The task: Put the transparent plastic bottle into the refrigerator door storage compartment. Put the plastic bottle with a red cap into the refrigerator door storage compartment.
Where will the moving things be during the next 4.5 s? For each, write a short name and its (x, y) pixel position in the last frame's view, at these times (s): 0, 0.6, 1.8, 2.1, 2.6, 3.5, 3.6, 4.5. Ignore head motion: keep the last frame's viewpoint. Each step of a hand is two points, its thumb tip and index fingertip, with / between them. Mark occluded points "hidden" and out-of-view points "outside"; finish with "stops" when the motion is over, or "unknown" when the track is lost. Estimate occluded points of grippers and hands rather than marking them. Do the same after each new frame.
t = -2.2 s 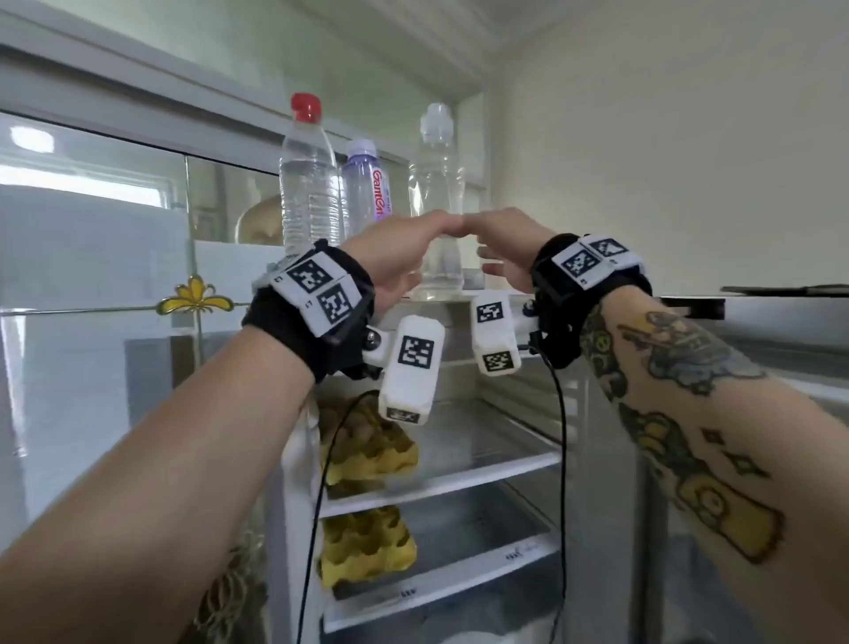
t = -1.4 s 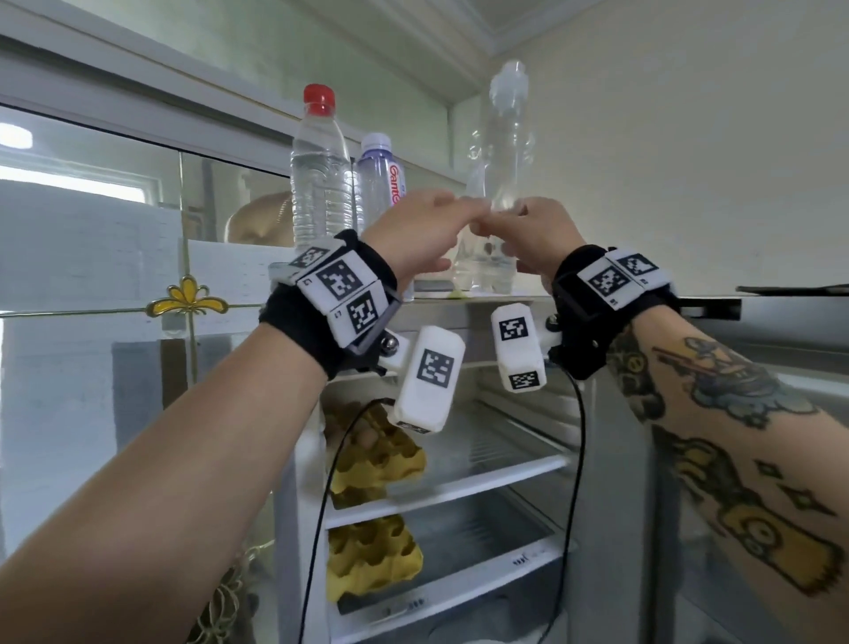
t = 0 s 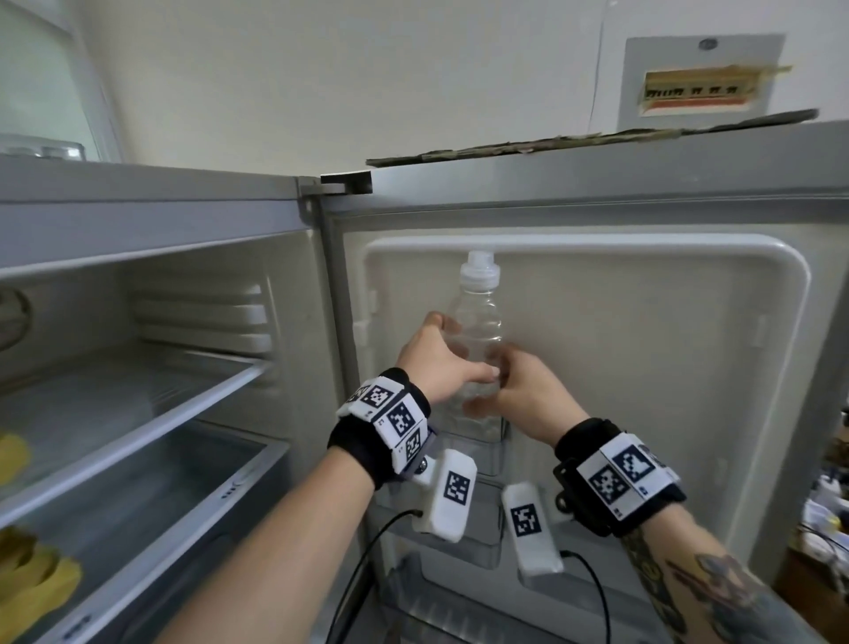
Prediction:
clear plastic bottle with white sports cap: (476, 343) (473, 341) (475, 354) (474, 353) (457, 348) stops
left hand: (501, 372)/(460, 333) (508, 373)/(464, 354) (470, 414)/(450, 385) (468, 415)/(450, 384) (401, 342)/(390, 329) unknown
right hand: (462, 410)/(476, 364) (463, 400)/(487, 359) (477, 415)/(500, 385) (483, 417)/(499, 381) (452, 343)/(471, 319) outside outside outside

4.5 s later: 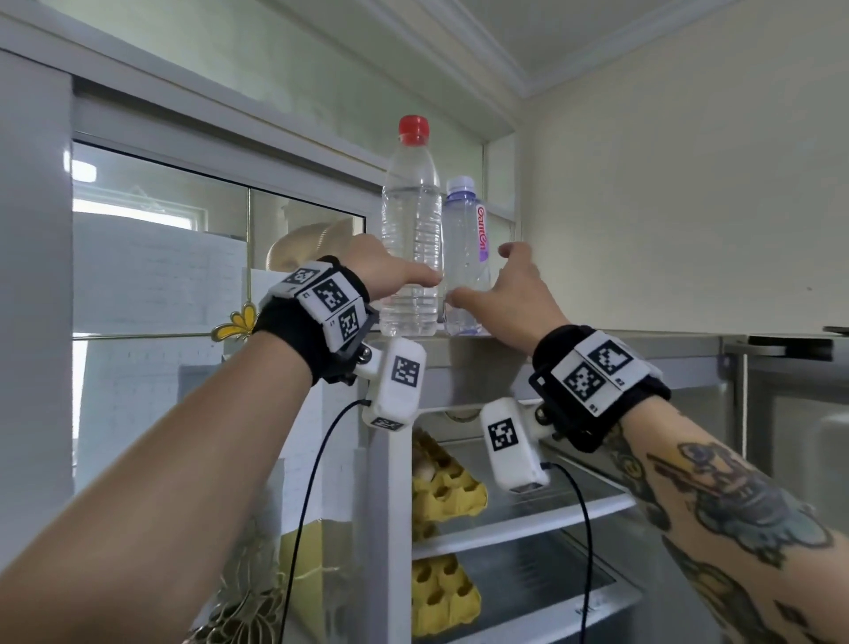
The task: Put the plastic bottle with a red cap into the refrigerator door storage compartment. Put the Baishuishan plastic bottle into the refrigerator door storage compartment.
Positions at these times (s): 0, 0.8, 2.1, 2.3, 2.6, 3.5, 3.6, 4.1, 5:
plastic bottle with red cap: (411, 226) (806, 396) outside outside outside outside stops
purple-tinted Baishuishan (Ganten) bottle: (464, 255) (464, 255) (464, 255) (464, 255) (464, 255) (464, 255) (464, 255) (460, 248) (694, 300)
left hand: (455, 273)/(413, 261) outside/(790, 433) outside/(847, 566) outside/(818, 553) outside/(838, 567) (670, 430)/(647, 396) (635, 372)/(609, 335) (495, 257)/(457, 257) (738, 337)/(668, 319)
right hand: (449, 293)/(500, 246) (783, 438)/(818, 391) outside outside outside (686, 436)/(701, 411) (643, 384)/(659, 360) (459, 287)/(491, 269) (696, 379)/(715, 347)

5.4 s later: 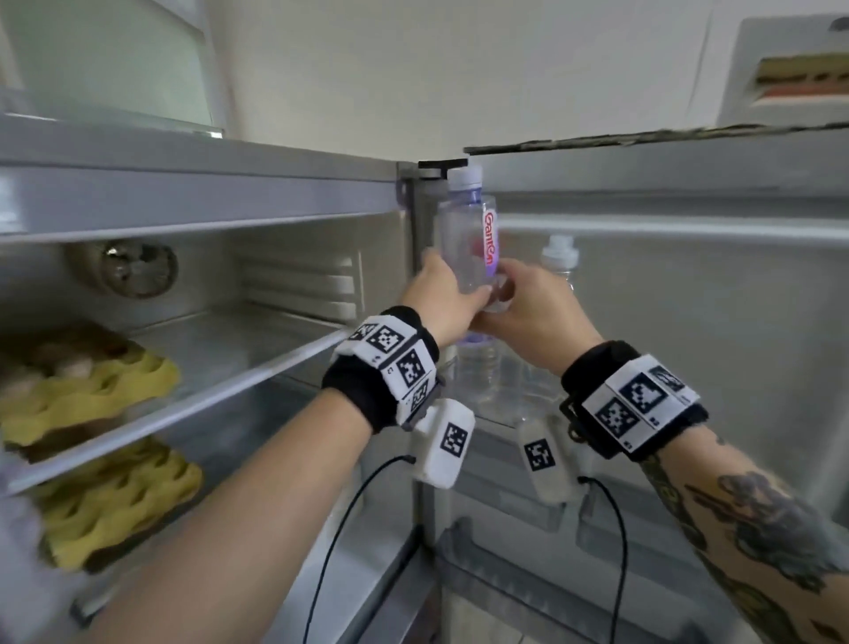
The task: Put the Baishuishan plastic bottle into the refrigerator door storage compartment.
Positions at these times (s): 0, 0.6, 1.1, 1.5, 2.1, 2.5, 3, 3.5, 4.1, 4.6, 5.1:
purple-tinted Baishuishan (Ganten) bottle: (467, 255) (500, 318) (507, 312) (509, 315) (504, 323) (505, 326) (504, 330) (505, 323) (501, 327) stops
left hand: (492, 285)/(447, 266) (517, 348)/(485, 324) (525, 345)/(489, 322) (522, 347)/(487, 330) (524, 357)/(490, 343) (521, 366)/(489, 362) (531, 317)/(490, 276) (531, 302)/(484, 279) (530, 309)/(494, 289) (531, 311)/(490, 289) (521, 326)/(469, 281)
right hand: (460, 313)/(473, 285) (502, 364)/(523, 354) (512, 376)/(531, 393) (524, 383)/(532, 395) (520, 387)/(528, 396) (507, 378)/(531, 376) (494, 374)/(528, 388) (515, 390)/(521, 395) (512, 392)/(514, 394) stops

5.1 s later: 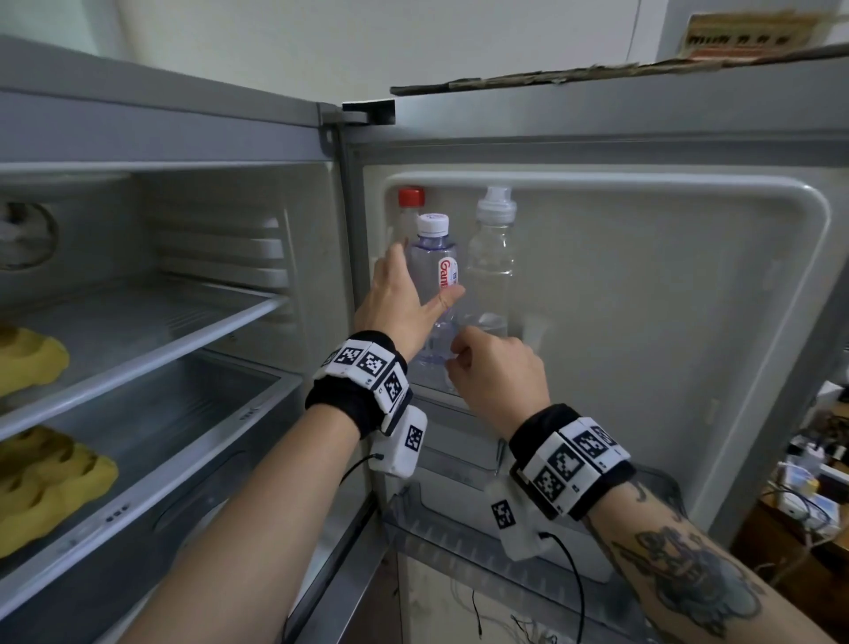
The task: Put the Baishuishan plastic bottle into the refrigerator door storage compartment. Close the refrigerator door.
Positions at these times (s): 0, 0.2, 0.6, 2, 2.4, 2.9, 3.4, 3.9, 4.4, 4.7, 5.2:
left hand: (457, 285)/(403, 238) (455, 287)/(402, 251) (462, 294)/(411, 264) (459, 289)/(406, 266) (458, 294)/(404, 271) (460, 301)/(409, 297) (457, 325)/(401, 310) (445, 345)/(399, 333) (543, 418)/(527, 405) (653, 441)/(636, 395) (829, 471)/outside
right hand: (453, 359)/(456, 351) (456, 360)/(454, 352) (459, 359)/(458, 352) (458, 330)/(510, 315) (458, 329)/(511, 317) (463, 337)/(511, 311) (466, 345)/(514, 309) (489, 359)/(541, 325) (602, 420)/(663, 390) (735, 421)/(827, 409) (821, 410)/(795, 413)

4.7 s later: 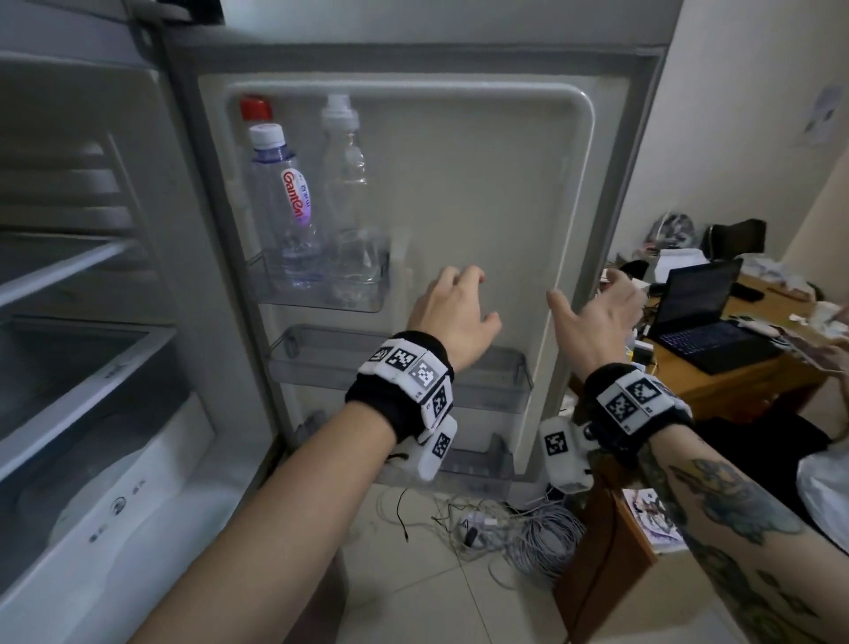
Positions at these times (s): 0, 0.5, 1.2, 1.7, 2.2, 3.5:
refrigerator door: (422, 266) (436, 264) (437, 275) (402, 337) (225, 398) (97, 318)
left hand: (491, 311)/(480, 279) (607, 313)/(625, 257) (605, 337)/(622, 275) (564, 504)/(570, 391) outside outside
right hand: (549, 289)/(606, 271) (606, 275)/(598, 287) (610, 316)/(588, 326) (576, 475)/(559, 436) outside outside

